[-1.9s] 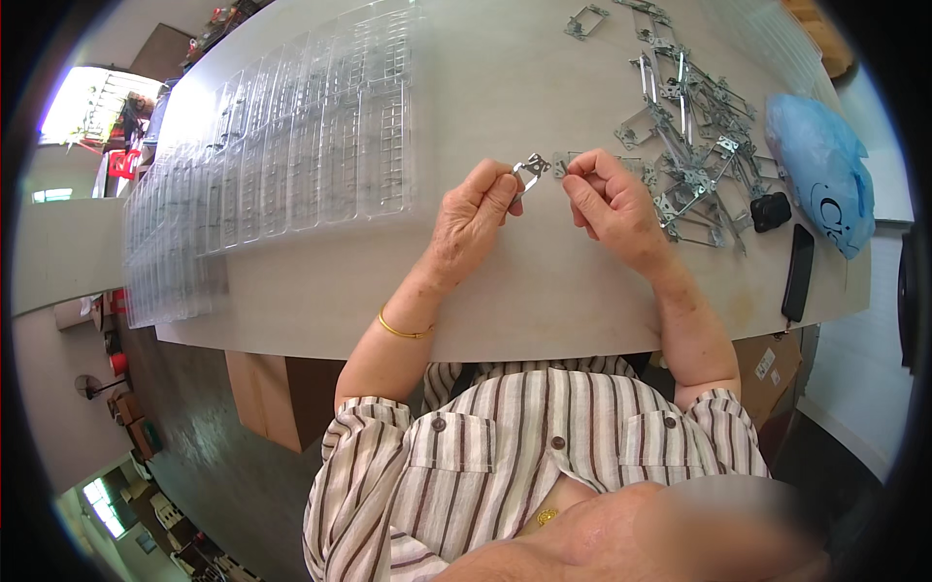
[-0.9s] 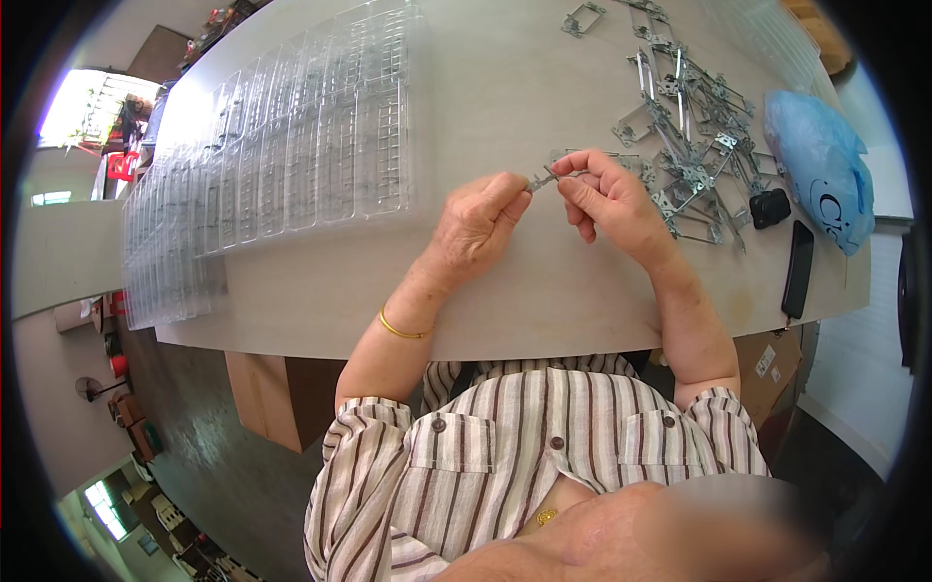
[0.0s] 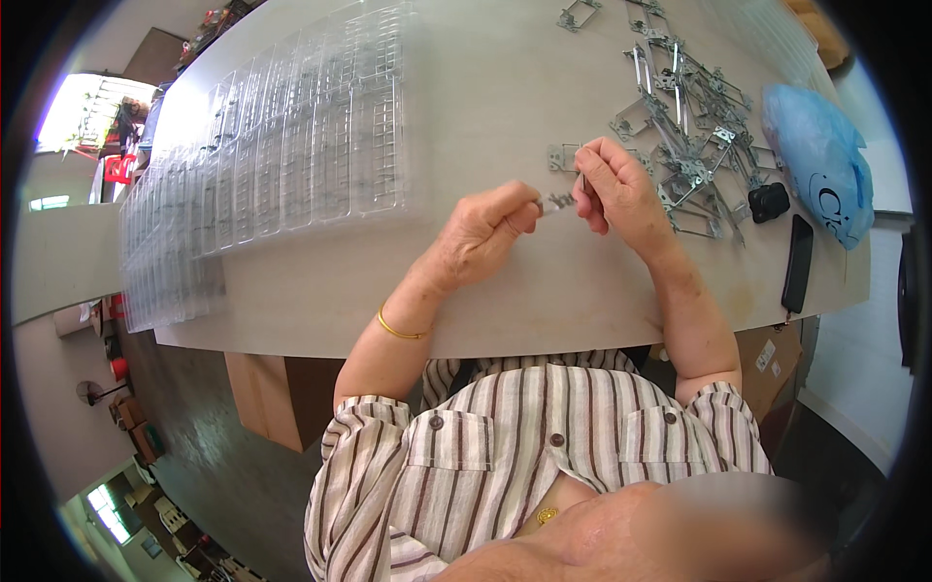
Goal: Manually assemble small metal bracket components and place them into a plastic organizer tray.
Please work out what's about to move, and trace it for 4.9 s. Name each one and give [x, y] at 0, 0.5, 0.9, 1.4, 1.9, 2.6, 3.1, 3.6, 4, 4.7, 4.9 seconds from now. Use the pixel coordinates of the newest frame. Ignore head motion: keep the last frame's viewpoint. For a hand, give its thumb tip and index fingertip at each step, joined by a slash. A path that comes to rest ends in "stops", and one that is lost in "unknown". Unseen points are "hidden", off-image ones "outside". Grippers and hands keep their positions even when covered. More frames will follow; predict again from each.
rectangular metal bracket: [540, 208] [520, 177] [517, 175] [529, 194] [524, 172] [506, 194] [509, 185] [513, 208] [530, 226] [506, 181] [503, 178]
thin metal pin tool: [581, 179] [545, 177] [547, 179] [552, 176] [571, 147] [546, 173] [541, 179] [545, 181] [573, 184] [543, 177] [540, 174]
left hand: [533, 208]/[533, 216] [514, 181]/[514, 191] [514, 183]/[511, 184] [517, 185]/[527, 177] [526, 203]/[518, 137] [501, 170]/[529, 181] [520, 185]/[526, 181] [541, 214]/[534, 194] [554, 239]/[545, 217] [508, 180]/[524, 183] [515, 185]/[523, 185]
right hand: [579, 153]/[576, 171] [553, 184]/[549, 190] [554, 187]/[557, 195] [560, 184]/[557, 179] [581, 157]/[568, 160] [558, 185]/[554, 186] [555, 189]/[551, 190] [553, 189]/[546, 195] [570, 175]/[573, 186] [555, 190]/[553, 196] [555, 184]/[551, 188]

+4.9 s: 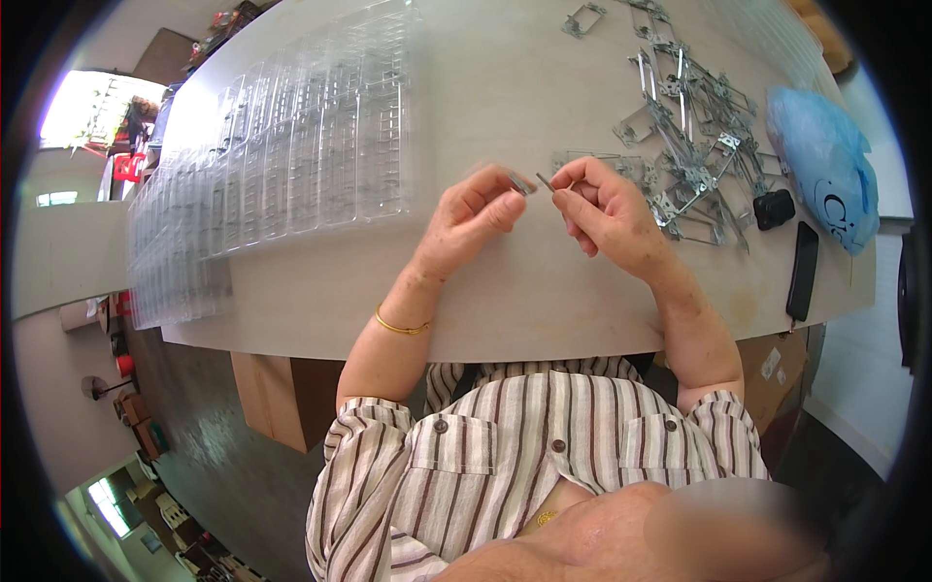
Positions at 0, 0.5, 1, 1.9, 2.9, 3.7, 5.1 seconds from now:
rectangular metal bracket: [510, 188] [541, 230] [505, 195] [531, 206] [515, 201] [514, 222] [502, 198]
thin metal pin tool: [546, 183] [560, 213] [564, 177] [552, 193] [546, 197] [547, 200] [550, 187]
left hand: [521, 195]/[529, 194] [550, 235]/[551, 225] [507, 183]/[527, 197] [544, 214]/[542, 205] [530, 206]/[537, 194] [516, 195]/[524, 221] [490, 186]/[526, 186]
right hand: [560, 193]/[557, 198] [569, 195]/[567, 211] [576, 176]/[572, 180] [560, 196]/[560, 205] [556, 198]/[555, 208] [564, 206]/[556, 201] [563, 194]/[558, 199]

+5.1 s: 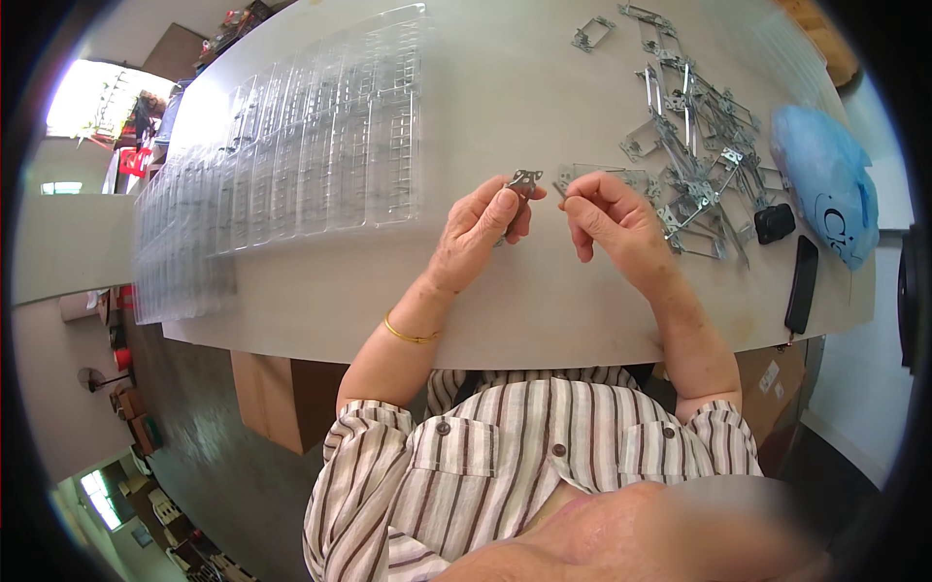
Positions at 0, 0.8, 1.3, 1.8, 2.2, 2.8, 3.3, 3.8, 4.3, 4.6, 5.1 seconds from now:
rectangular metal bracket: [515, 201] [530, 204] [548, 225] [518, 207] [528, 203] [552, 235] [540, 214] [534, 206] [528, 201] [541, 209] [558, 185]
thin metal pin tool: [561, 192] [551, 199] [559, 208] [569, 195] [558, 199] [576, 223] [584, 176] [551, 199] [564, 202] [566, 196] [599, 156]
left hand: [505, 189]/[538, 191] [532, 206]/[537, 196] [556, 232]/[552, 219] [512, 187]/[543, 205] [521, 197]/[542, 206] [555, 234]/[555, 229] [537, 209]/[551, 225] [533, 200]/[540, 209] [543, 208]/[534, 194] [554, 219]/[545, 191] [508, 187]/[512, 163]
right hand: [573, 199]/[568, 204] [566, 205]/[561, 201] [568, 213]/[567, 220] [576, 200]/[574, 205] [567, 212]/[563, 208] [574, 197]/[572, 214] [582, 187]/[581, 197] [561, 209]/[557, 218] [573, 209]/[570, 215] [574, 200]/[568, 202] [603, 166]/[595, 170]

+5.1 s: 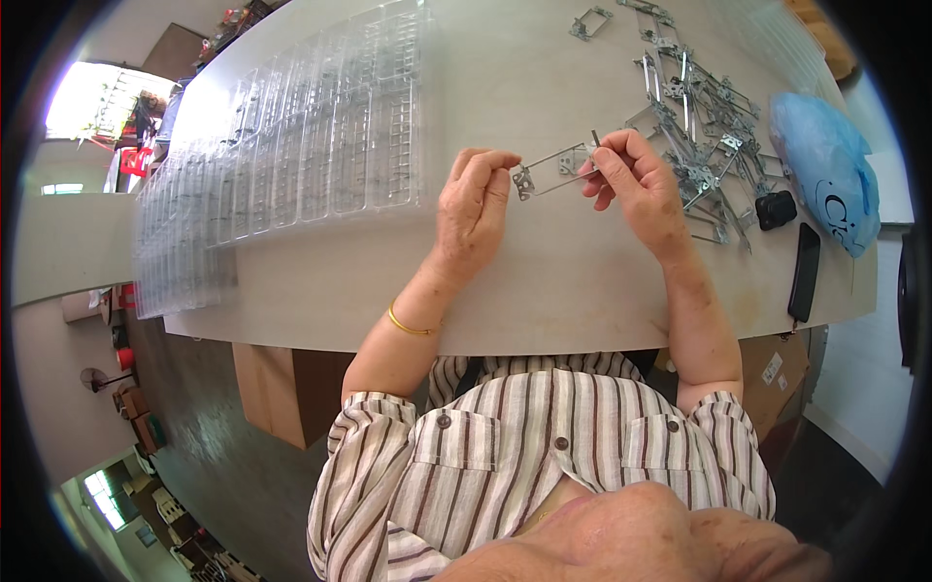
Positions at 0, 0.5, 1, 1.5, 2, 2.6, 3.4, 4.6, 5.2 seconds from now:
rectangular metal bracket: [555, 170] [578, 186] [541, 158] [258, 183] [258, 183] [262, 188] [233, 203] hidden hidden
thin metal pin tool: [596, 141] [608, 139] [606, 136] [570, 175] [560, 188] [553, 195] [586, 157] [540, 264] [525, 274]
rectangular metal bracket: [591, 163] [591, 163] [591, 163] [591, 163] [591, 163] [591, 163] [591, 163] [616, 166] [625, 161]
left hand: [505, 174]/[509, 149] [550, 209]/[561, 199] [508, 195]/[521, 184] [255, 205]/[256, 199] [257, 200]/[258, 196] [257, 205]/[261, 193] [556, 243]/[556, 236] [562, 183]/[559, 163] [587, 171]/[601, 141]
right hand: [600, 152]/[593, 156] [612, 149]/[606, 152] [609, 142]/[603, 150] [572, 183]/[573, 188] [562, 197]/[566, 199] [559, 203]/[563, 203] [586, 166]/[585, 168] [543, 267]/[551, 257] [529, 281]/[536, 272]

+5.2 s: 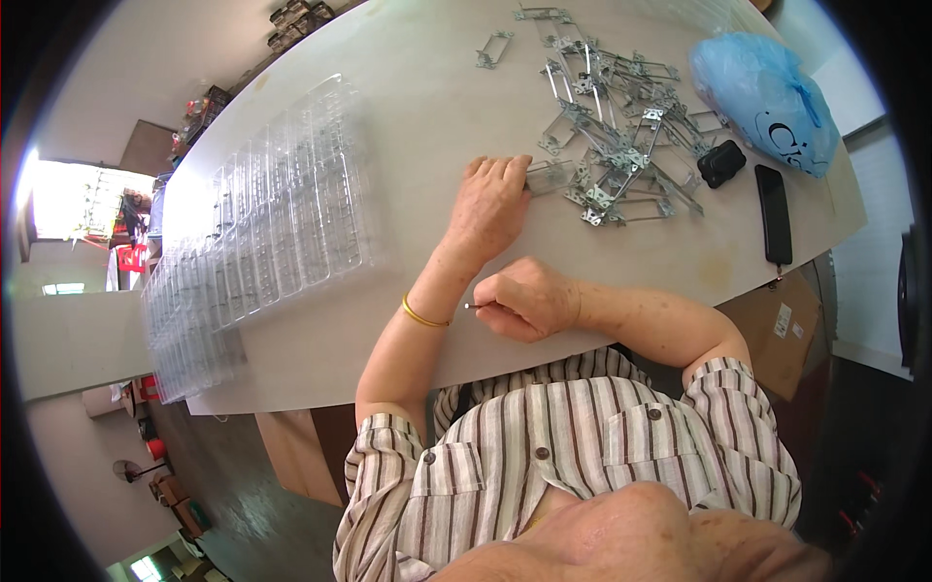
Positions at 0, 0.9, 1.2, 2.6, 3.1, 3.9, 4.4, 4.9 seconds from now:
thin metal pin tool: [476, 306] [478, 276] [488, 200] [472, 207] [485, 213] [479, 207] [476, 206] [504, 227]
rectangular metal bracket: [545, 176] [478, 197] [460, 225] [454, 229] [460, 244] [447, 228] [451, 227] [465, 249]
left hand: [522, 194]/[527, 162] [470, 190]/[495, 172] [444, 197]/[486, 199] [463, 220]/[476, 216] [488, 239]/[487, 227] [438, 211]/[467, 214] [456, 222]/[477, 221] [487, 248]/[488, 242]
right hand: [484, 311]/[484, 302] [488, 291]/[482, 281] [496, 217]/[496, 213] [483, 213]/[481, 202] [490, 218]/[498, 223] [486, 217]/[493, 218] [485, 205]/[480, 208] [492, 206]/[502, 219]

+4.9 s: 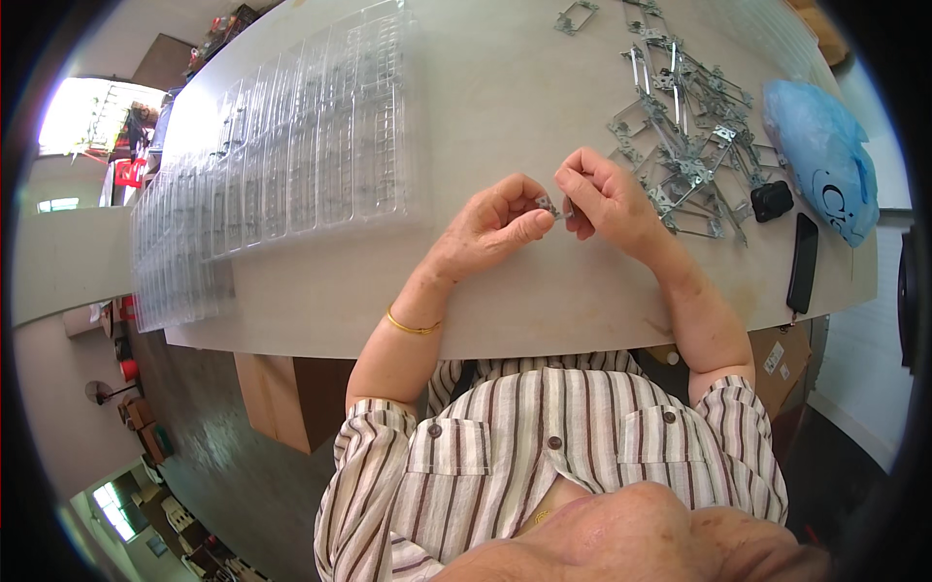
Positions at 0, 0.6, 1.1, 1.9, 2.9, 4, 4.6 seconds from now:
thin metal pin tool: [564, 196] [557, 175] [548, 174] [536, 181] [563, 149] [560, 160] [555, 163]
rectangular metal bracket: [527, 210] [515, 196] [512, 193] [512, 184] [534, 183] [523, 181] [529, 188]
left hand: [547, 214]/[543, 207] [505, 162]/[534, 172] [501, 163]/[529, 173] [528, 199]/[529, 169] [531, 205]/[523, 159] [507, 169]/[520, 195] [532, 195]/[529, 200]
right hand: [558, 172]/[562, 187] [564, 180]/[572, 169] [555, 186]/[575, 179] [556, 192]/[554, 184] [571, 155]/[568, 156] [571, 169]/[574, 165] [568, 176]/[563, 161]

